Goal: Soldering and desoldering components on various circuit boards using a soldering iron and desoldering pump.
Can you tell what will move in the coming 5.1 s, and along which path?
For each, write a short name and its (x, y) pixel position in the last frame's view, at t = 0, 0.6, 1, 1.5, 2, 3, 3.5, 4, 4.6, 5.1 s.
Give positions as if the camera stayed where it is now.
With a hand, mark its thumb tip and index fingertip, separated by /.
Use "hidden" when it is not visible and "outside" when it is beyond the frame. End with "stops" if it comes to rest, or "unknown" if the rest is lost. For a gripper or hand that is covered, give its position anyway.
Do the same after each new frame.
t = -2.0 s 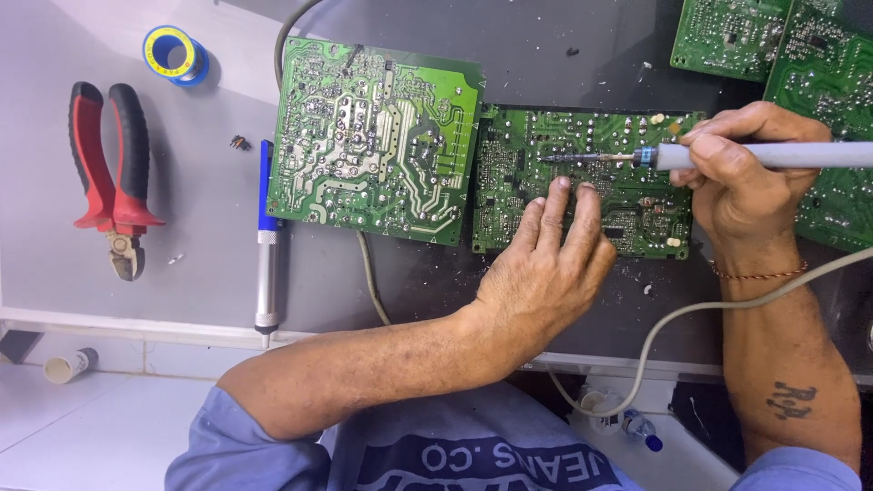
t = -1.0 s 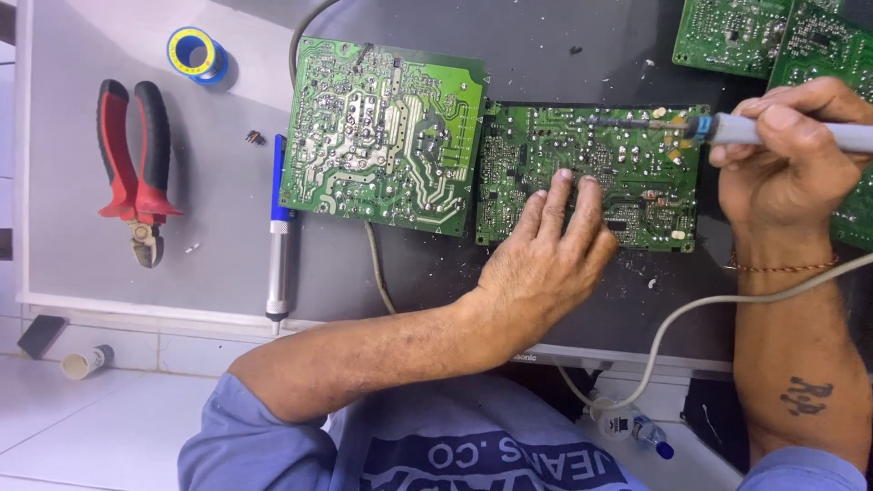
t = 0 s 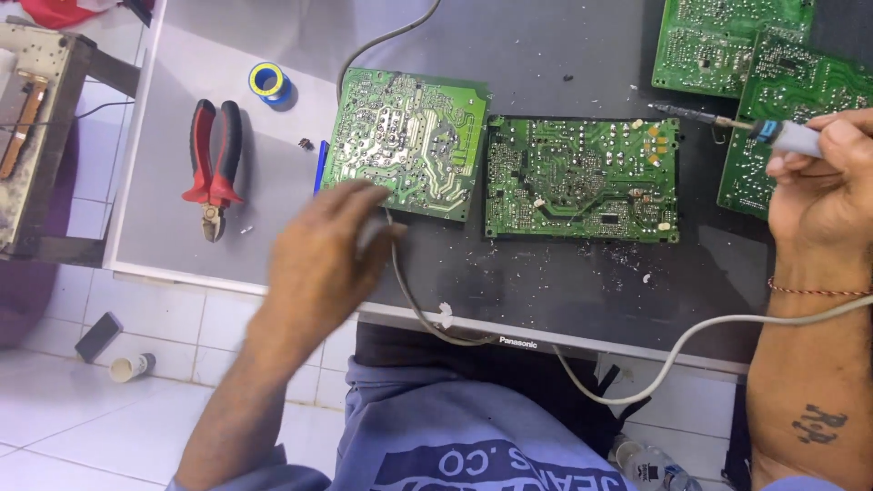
grey soldering iron: (805, 140) (791, 144) (797, 135) (836, 120) (818, 119) hidden hidden (809, 96) (829, 70) (812, 111)
blue and silver desoldering pump: (321, 166) (314, 213) (298, 226) (467, 121) (560, 40) (601, 42) (617, 62) (604, 105) (607, 124) (588, 122)
left hand: (400, 229)/(389, 189) (322, 223)/(304, 210) (305, 244)/(294, 223) (476, 135)/(471, 105) (602, 45)/(560, 81) (645, 70)/(620, 85) (644, 96)/(632, 68) (629, 136)/(621, 105) (629, 148)/(618, 123) (605, 145)/(582, 145)
right hand: (830, 136)/(817, 132) (813, 141)/(803, 135) (821, 134)/(818, 128) (842, 106)/(855, 118) (828, 100)/(828, 112) unknown

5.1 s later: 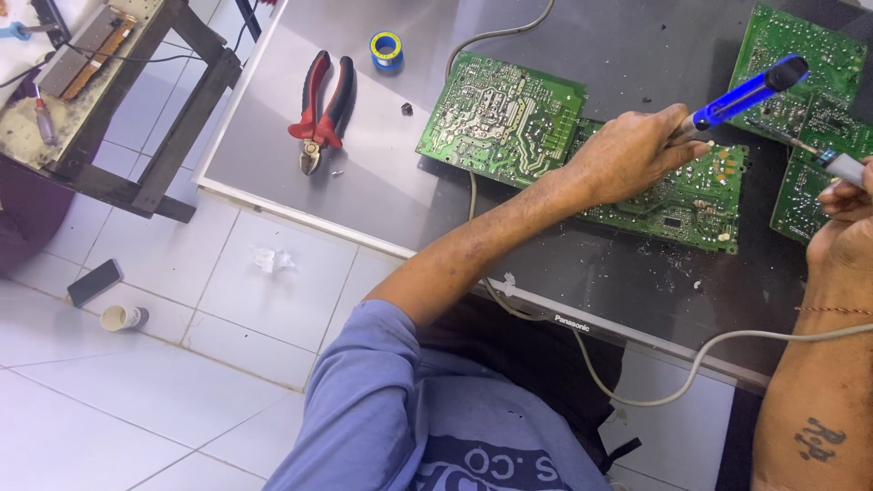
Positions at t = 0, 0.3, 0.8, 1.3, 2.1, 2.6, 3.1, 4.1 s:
grey soldering iron: (853, 170) (857, 172) (856, 173) (861, 172) (867, 178) (864, 178) (872, 180) outside
blue and silver desoldering pump: (696, 123) (688, 121) (689, 121) (689, 120) (651, 98) (642, 98) stops
left hand: (701, 149)/(675, 149) (696, 147)/(665, 150) (700, 146)/(663, 152) (701, 142)/(663, 149) (689, 124)/(659, 133) (687, 123)/(655, 124) (684, 127)/(652, 132) (681, 129)/(649, 134)
right hand: (868, 172)/(860, 165) outside/(867, 165) outside/(865, 167) outside outside outside outside outside

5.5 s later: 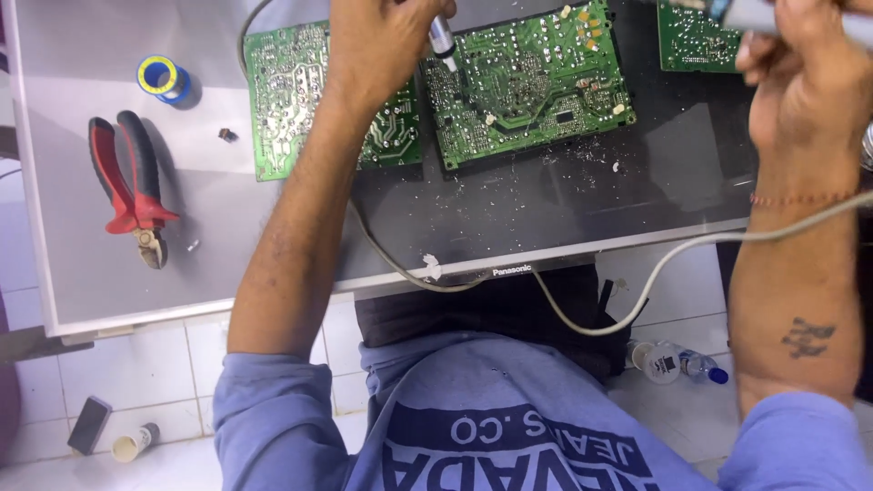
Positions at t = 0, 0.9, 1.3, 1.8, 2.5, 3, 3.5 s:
grey soldering iron: (764, 14) (735, 155) (726, 158) (712, 149) (718, 158) (711, 137) (724, 154)
blue and silver desoldering pump: (438, 27) (265, 125) (195, 164) (226, 175) (240, 180) (237, 189) (237, 189)
right hand: outside/(805, 4) (748, 159)/(750, 138) (733, 169)/(735, 146) (723, 163)/(726, 140) (723, 161)/(726, 142) (725, 153)/(726, 129) (733, 159)/(737, 139)

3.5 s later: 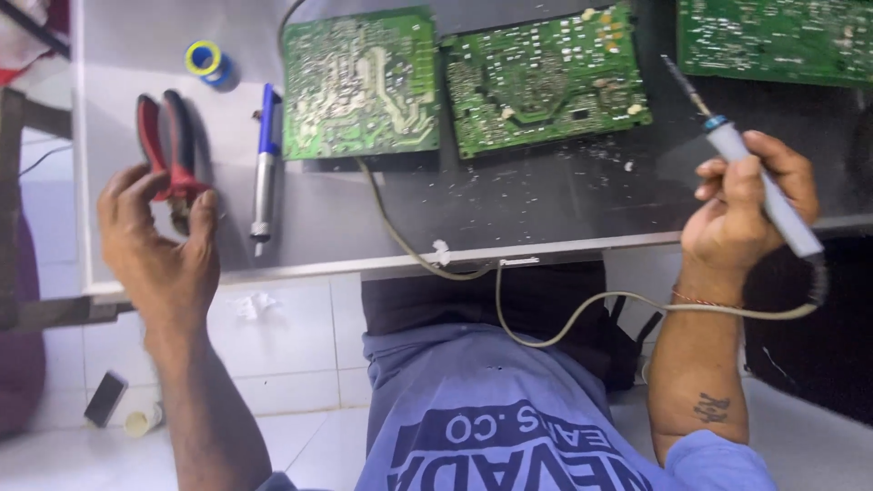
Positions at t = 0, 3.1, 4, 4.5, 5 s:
red and black cutting pliers: (172, 164) (366, 317) (606, 293) (623, 292) (605, 289)
left hand: (203, 196)/(169, 175) (385, 324)/(411, 284) (552, 185)/(562, 73) (527, 156)/(557, 70) (539, 133)/(558, 90)
right hand: (744, 158)/(750, 140) outside/(847, 260) (591, 352)/(607, 347) (605, 352)/(595, 319) (586, 348)/(574, 316)

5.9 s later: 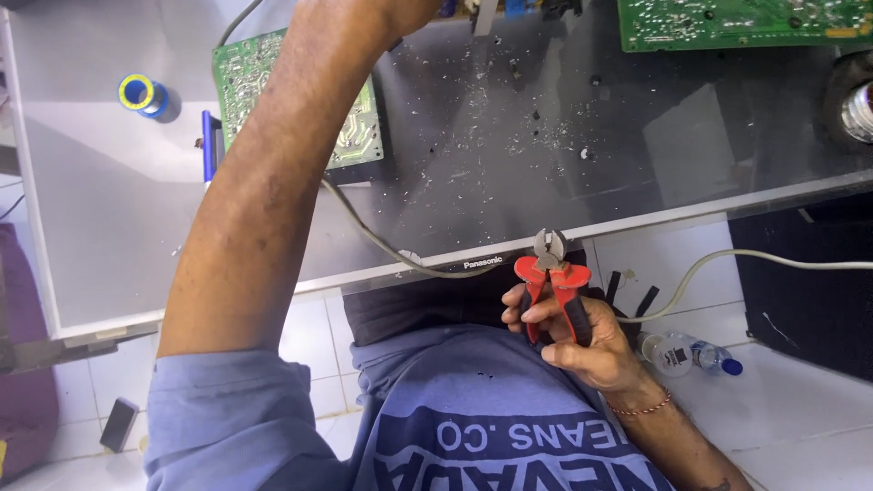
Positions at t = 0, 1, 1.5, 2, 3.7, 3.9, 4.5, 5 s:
red and black cutting pliers: (551, 291) (552, 286) (565, 287) (613, 283) (663, 266) (673, 247) (711, 245) (699, 228)
large green and brown circuit board: (743, 23) (743, 23) (743, 23) (773, 19) (580, 17) (612, 33) (607, 114) (604, 116)
left hand: (410, 33)/(426, 30) (481, 85)/(494, 46) (557, 76)/(542, 15) (663, 38)/outside outside (444, 22)/outside (411, 108)/(449, 90) (401, 120)/(439, 97)
right hand: (542, 354)/(527, 319) (550, 349)/(529, 315) (562, 349)/(543, 316) (602, 343)/(584, 310) (629, 321)/(621, 288) (636, 295)/(635, 265) (674, 288)/(678, 252) (678, 271)/(679, 249)

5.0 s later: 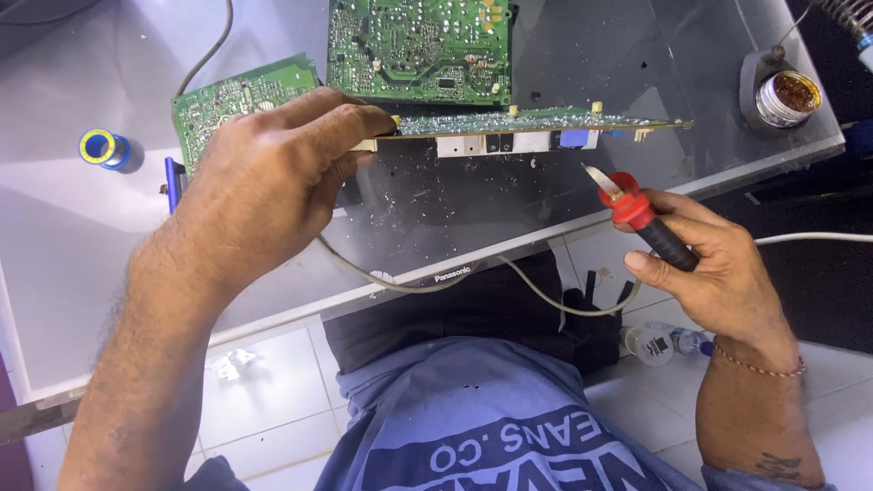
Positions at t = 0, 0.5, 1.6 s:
red and black cutting pliers: (640, 218) (651, 211) (663, 187)
large green and brown circuit board: (525, 128) (508, 135) (495, 145)
right hand: (628, 259)/(626, 239) (633, 254)/(631, 214) (656, 240)/(654, 212)

